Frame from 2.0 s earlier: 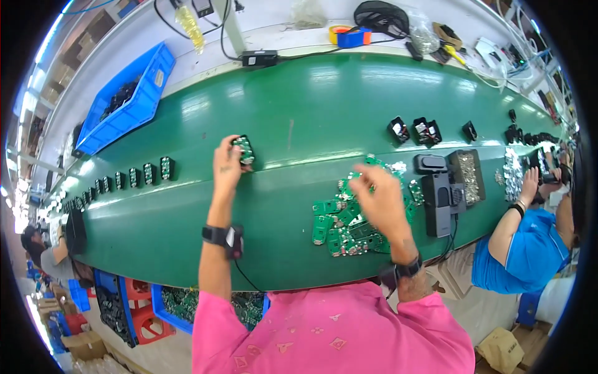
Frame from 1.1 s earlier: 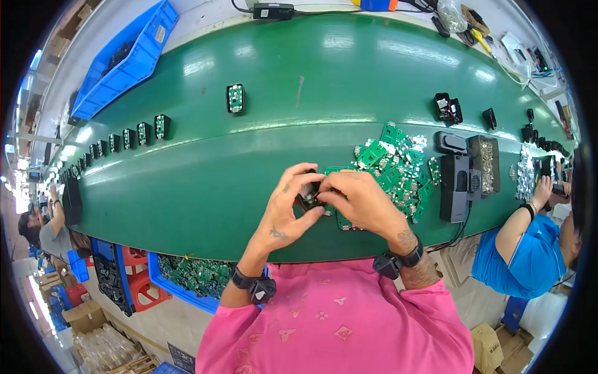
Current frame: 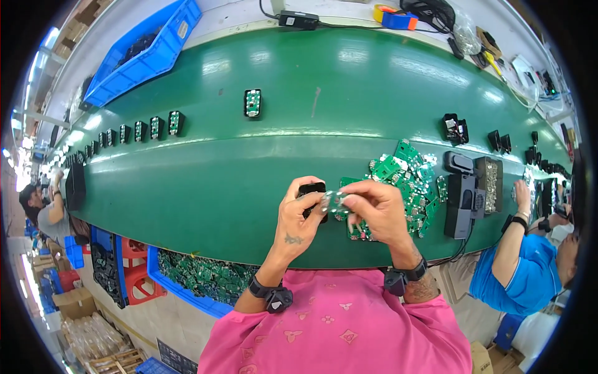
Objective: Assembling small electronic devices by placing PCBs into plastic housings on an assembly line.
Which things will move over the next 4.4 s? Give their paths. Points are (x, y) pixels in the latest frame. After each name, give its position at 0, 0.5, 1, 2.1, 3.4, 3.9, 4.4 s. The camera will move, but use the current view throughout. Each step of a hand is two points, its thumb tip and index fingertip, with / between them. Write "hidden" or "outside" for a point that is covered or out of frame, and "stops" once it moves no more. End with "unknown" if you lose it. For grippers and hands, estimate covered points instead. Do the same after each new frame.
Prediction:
black plastic housing: (313, 198) (331, 196) (336, 196) (343, 188) (351, 190) (355, 183) (354, 188)
green circuit board: (335, 201) (336, 200) (334, 198) (345, 203) (372, 199) (359, 197) (353, 186)
left hand: (326, 205)/(328, 196) (335, 210)/(328, 171) (341, 203)/(337, 173) (341, 207)/(354, 184) (352, 207)/(353, 173) (341, 197)/(348, 160) (348, 186)/(346, 169)
right hand: (349, 198)/(345, 189) (342, 201)/(346, 188) (344, 205)/(340, 198) (353, 215)/(359, 213) (375, 192)/(380, 209) (362, 197)/(369, 209) (357, 189)/(361, 183)

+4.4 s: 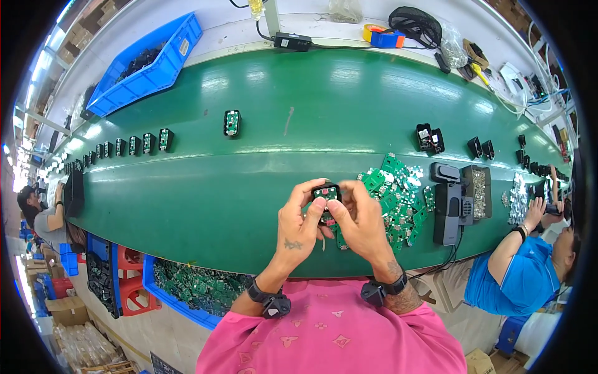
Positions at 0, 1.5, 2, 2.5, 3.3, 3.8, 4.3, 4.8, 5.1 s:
black plastic housing: (326, 201) (276, 123) (267, 123) stops
green circuit board: (326, 199) (276, 122) (267, 123) stops
black plastic housing: (423, 137) (422, 137) (343, 193) (312, 204) (330, 224) (332, 204) (341, 211) (338, 202) (338, 199)
left hand: (321, 199)/(320, 183) (279, 133)/(267, 118) (344, 218)/(342, 185) (302, 214)/(314, 208) (333, 218)/(335, 225) (331, 220)/(326, 187) (338, 219)/(337, 193) (334, 215)/(332, 187) (333, 217)/(332, 187)
right hand: (331, 202)/(336, 196) (422, 134)/(426, 136) (344, 205)/(345, 201) (348, 226)/(340, 209) (345, 215)/(344, 204) (349, 222)/(341, 213) (346, 215)/(344, 206) (351, 212)/(354, 208) (349, 217)/(351, 213)

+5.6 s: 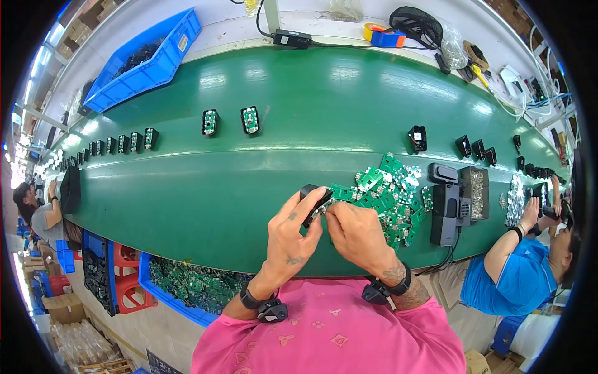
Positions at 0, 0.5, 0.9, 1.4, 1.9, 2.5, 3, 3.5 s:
black plastic housing: (315, 201) (318, 194) (318, 196) (323, 190) (330, 195) (342, 221) (294, 126) (289, 119)
green circuit board: (321, 208) (322, 203) (331, 205) (327, 198) (330, 194) (307, 150) (294, 125) (289, 119)
black plastic housing: (418, 138) (418, 138) (418, 138) (418, 138) (418, 138) (418, 138) (418, 138) (403, 138)
left hand: (316, 217)/(322, 189) (314, 211)/(308, 177) (315, 211)/(312, 181) (310, 201)/(314, 174) (322, 196)/(323, 178) (325, 210)/(328, 194) (286, 123)/(287, 111) (338, 183)/(324, 148)
right hand: (329, 217)/(334, 218) (327, 201)/(330, 196) (332, 203)/(327, 214) (329, 204)/(334, 211) (332, 198)/(337, 187) (342, 211)/(341, 183) (388, 151)/(398, 141) (400, 151)/(407, 150)

